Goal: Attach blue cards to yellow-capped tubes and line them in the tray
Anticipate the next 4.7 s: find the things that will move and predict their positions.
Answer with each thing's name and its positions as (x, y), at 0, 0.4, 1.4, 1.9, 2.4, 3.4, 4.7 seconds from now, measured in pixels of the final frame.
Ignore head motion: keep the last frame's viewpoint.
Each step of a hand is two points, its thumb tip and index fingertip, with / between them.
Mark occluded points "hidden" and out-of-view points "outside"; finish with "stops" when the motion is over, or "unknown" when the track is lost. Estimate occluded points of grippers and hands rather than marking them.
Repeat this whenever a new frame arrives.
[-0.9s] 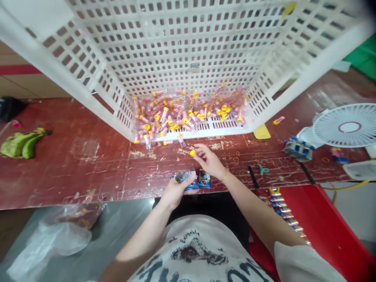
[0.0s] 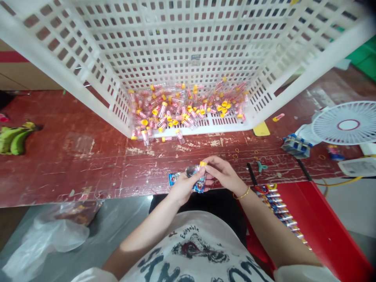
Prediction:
stack of blue cards: (195, 178) (198, 175) (236, 192) (241, 192) (219, 187) (184, 172) (222, 179)
yellow-capped tube: (200, 169) (208, 174) (310, 246) (314, 259) (317, 274) stops
yellow-capped tube: (180, 137) (180, 137) (180, 137) (180, 137) (180, 137) (196, 156) (241, 182)
left hand: (206, 169)/(208, 171) (210, 176)/(209, 176) (248, 193)/(244, 188) (253, 193)/(247, 190) (229, 185)/(227, 185) (197, 172)/(194, 171) (236, 182)/(230, 178)
right hand: (204, 173)/(204, 165) (203, 187)/(211, 165) (340, 241)/(342, 246) unknown

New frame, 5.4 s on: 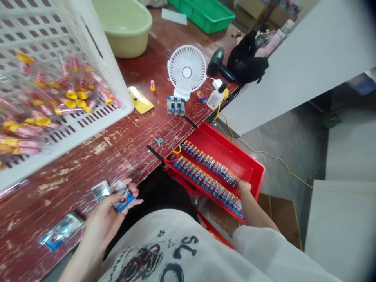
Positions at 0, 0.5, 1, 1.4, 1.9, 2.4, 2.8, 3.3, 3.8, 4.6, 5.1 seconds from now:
stack of blue cards: (122, 196) (51, 241) (17, 254) (35, 243) (29, 244) (18, 249) (22, 246) (65, 241) (100, 237) (118, 205) (15, 272)
yellow-capped tube: hidden hidden (46, 161) (31, 201) (20, 217) (46, 225) (51, 225) (161, 179) (210, 158) hidden hidden
left hand: (124, 191)/(128, 180) (61, 228)/(75, 220) (20, 245)/(46, 227) (45, 231)/(64, 220) (38, 233)/(60, 219) (31, 232)/(56, 219) (33, 232)/(60, 219) unknown

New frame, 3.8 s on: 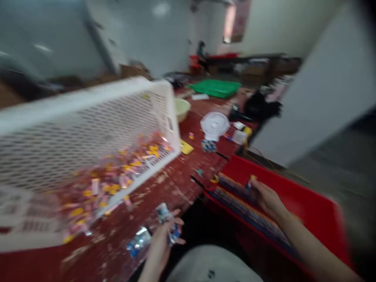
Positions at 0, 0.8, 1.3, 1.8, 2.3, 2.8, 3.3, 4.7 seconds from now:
stack of blue cards: (173, 231) (181, 211) (132, 244) (121, 249) (127, 237) (132, 228) (169, 213) (149, 218)
yellow-capped tube: (128, 204) (128, 204) (128, 204) (133, 209) (131, 221) (149, 216) (216, 187) hidden
left hand: (177, 220)/(177, 210) (190, 207)/(187, 204) (139, 231)/(146, 229) (132, 239)/(136, 239) (133, 222)/(143, 220) (140, 218)/(147, 217) (171, 205)/(177, 204) (151, 212)/(158, 209)

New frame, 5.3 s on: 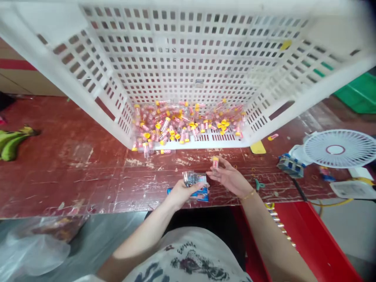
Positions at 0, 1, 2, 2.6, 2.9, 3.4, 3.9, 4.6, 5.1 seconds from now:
stack of blue cards: (194, 183) (196, 182) (204, 185) (233, 196) (239, 202) (247, 207) (246, 210) (244, 209) (203, 192)
yellow-capped tube: (215, 164) (207, 177) (217, 188) outside outside outside outside outside hidden
left hand: (205, 183)/(205, 182) (209, 182)/(210, 181) (219, 188)/(217, 186) (241, 195)/(239, 193) (246, 200)/(244, 197) (257, 207)/(250, 201) (257, 209)/(249, 204) (255, 214)/(248, 205) (213, 193)/(210, 191)
right hand: (217, 167)/(216, 157) (207, 187)/(209, 173) (207, 202)/(217, 179) unknown

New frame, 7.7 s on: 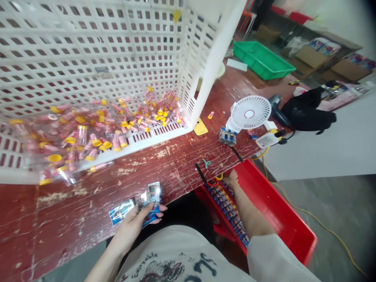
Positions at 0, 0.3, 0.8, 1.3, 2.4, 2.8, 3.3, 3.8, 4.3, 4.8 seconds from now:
stack of blue cards: (149, 208) (142, 197) (123, 189) (131, 194) (146, 207) (151, 211) (140, 188) (137, 196) stops
yellow-capped tube: hidden hidden (145, 136) (138, 168) (230, 181) (223, 178) hidden hidden hidden hidden
yellow-capped tube: hidden hidden hidden hidden hidden hidden hidden (163, 149) (145, 174) (149, 173)
left hand: (157, 203)/(161, 206) (151, 194)/(155, 191) (130, 184)/(138, 184) (144, 192)/(144, 191) (156, 202)/(161, 197) (160, 207)/(162, 208) (148, 184)/(152, 180) (144, 188)/(149, 185) (150, 193)/(149, 193) (149, 191)/(152, 189)
right hand: (222, 172)/(231, 170) (218, 174)/(224, 172) (144, 138)/(141, 134) (141, 167)/(146, 162) (219, 183)/(233, 177) (218, 174)/(228, 170) (163, 132)/(162, 127) (160, 149)/(160, 146) (147, 173)/(146, 165) (151, 168)/(158, 164)

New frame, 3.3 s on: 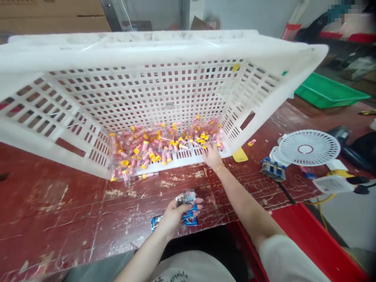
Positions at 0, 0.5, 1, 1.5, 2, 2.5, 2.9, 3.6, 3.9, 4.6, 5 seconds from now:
stack of blue cards: (187, 203) (183, 210) (184, 212) (184, 211) (186, 212) (189, 213) (191, 214) (201, 255) (199, 239) (172, 211) (174, 213)
yellow-capped tube: hidden (205, 168) (194, 192) (196, 190) (197, 195) (196, 202) (201, 206) (256, 216) (271, 218) hidden hidden
yellow-capped tube: hidden hidden hidden hidden hidden hidden hidden hidden hidden (186, 161) (189, 173)
left hand: (196, 202)/(196, 198) (192, 205)/(193, 202) (195, 211)/(191, 209) (196, 209)/(195, 207) (198, 211)/(193, 208) (198, 204)/(202, 204) (200, 204)/(204, 208) (211, 255)/(213, 255) (205, 233)/(210, 230) (181, 206)/(184, 205) (183, 211)/(185, 209)
right hand: (205, 152)/(205, 147) (202, 168)/(202, 165) (196, 191)/(196, 183) (199, 186)/(204, 184) (200, 197)/(201, 195) (201, 198)/(203, 195) (194, 222)/(201, 199) unknown

